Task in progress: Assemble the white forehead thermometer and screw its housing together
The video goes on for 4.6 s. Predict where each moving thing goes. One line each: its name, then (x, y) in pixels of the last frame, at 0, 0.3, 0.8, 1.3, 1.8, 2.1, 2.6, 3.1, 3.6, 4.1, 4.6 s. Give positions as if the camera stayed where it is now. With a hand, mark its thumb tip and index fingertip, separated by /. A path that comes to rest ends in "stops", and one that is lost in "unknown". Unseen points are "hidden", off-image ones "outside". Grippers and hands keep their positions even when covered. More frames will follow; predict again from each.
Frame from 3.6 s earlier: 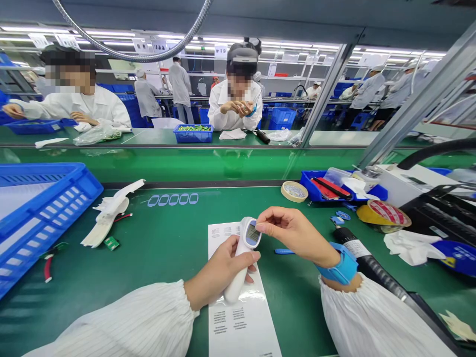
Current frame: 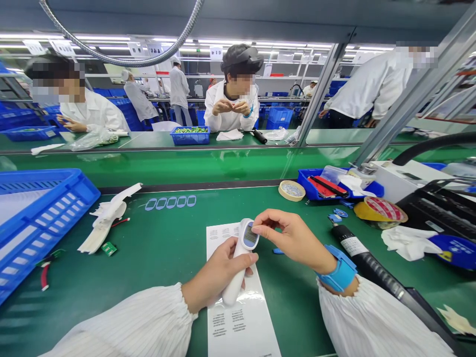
left hand: (258, 253)/(250, 249) (258, 254)/(250, 251) (258, 252)/(250, 249) (249, 241)/(248, 250) (249, 241)/(246, 251) (247, 242)/(246, 251) (255, 257)/(249, 251) (253, 265)/(250, 253) (246, 241)/(243, 251) stops
right hand: (254, 226)/(255, 230) (255, 225)/(255, 230) (255, 226)/(254, 231) (255, 228)/(253, 233) (256, 228)/(254, 233) (255, 224)/(253, 220) (252, 219)/(241, 227) (251, 217)/(239, 223) (259, 216)/(256, 226) (254, 228)/(260, 239) (251, 239)/(254, 243)

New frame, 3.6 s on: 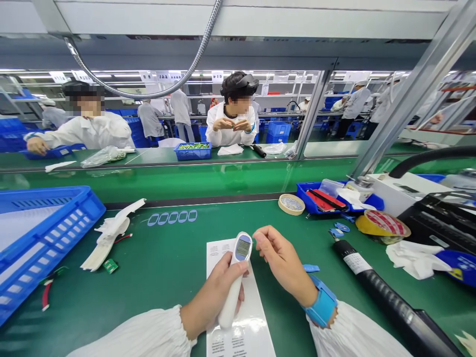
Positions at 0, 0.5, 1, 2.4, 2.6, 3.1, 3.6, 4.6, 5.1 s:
left hand: (245, 257)/(242, 268) (246, 255)/(242, 264) (247, 254)/(243, 262) (254, 273)/(248, 264) stops
right hand: (257, 232)/(255, 242) (252, 244)/(259, 256) (250, 255)/(252, 260) (252, 247)/(252, 250) stops

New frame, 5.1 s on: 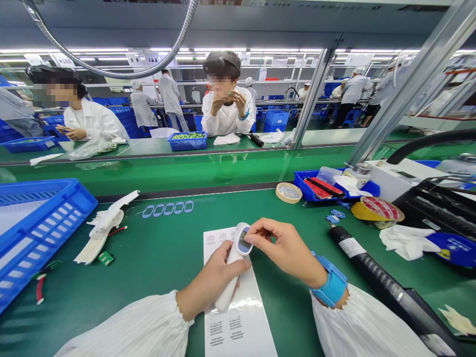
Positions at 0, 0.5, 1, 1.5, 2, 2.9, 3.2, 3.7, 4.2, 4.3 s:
white forehead thermometer: (234, 266) (234, 266) (233, 266) (233, 266) (233, 266) (234, 266) (234, 268) (233, 269) (203, 231) (201, 231)
left hand: (250, 259)/(244, 252) (250, 259)/(244, 252) (250, 259)/(244, 252) (251, 259)/(245, 253) (250, 260)/(245, 253) (250, 260)/(245, 254) (248, 262)/(245, 255) (248, 264)/(244, 256) (208, 232)/(216, 213) (208, 237)/(218, 215)
right hand: (247, 234)/(248, 239) (248, 236)/(247, 240) (247, 235)/(247, 239) (248, 235)/(249, 239) (247, 235)/(247, 240) (241, 234)/(240, 225) (243, 226)/(235, 229) (247, 221)/(235, 227) (229, 263)/(225, 246) (225, 276)/(223, 253)

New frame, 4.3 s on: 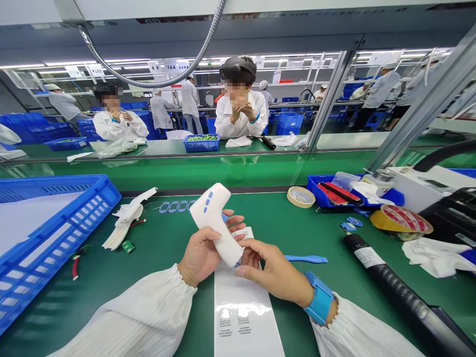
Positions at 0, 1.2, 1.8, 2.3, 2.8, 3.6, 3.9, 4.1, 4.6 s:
white forehead thermometer: (216, 226) (249, 256) (239, 237) (240, 236) (247, 263) (247, 263) (244, 260) stops
black electric screwdriver: (393, 288) (435, 307) (354, 167) (367, 165) (384, 197) (384, 235) (362, 232) (344, 228) (315, 228)
left hand: (221, 233)/(230, 213) (240, 253)/(236, 265) (268, 273)/(271, 276) (266, 263)/(269, 268) (264, 244)/(264, 235) (267, 260)/(265, 259) (268, 319)/(266, 259) (262, 310)/(261, 270) (262, 311)/(260, 271)
right hand: (236, 271)/(234, 250) (410, 277)/(386, 267) (331, 161)/(341, 163) (336, 159)/(345, 160) (375, 181)/(368, 185) (369, 226)/(357, 215) (322, 235)/(322, 219) (305, 234)/(308, 220) (283, 238)/(286, 226)

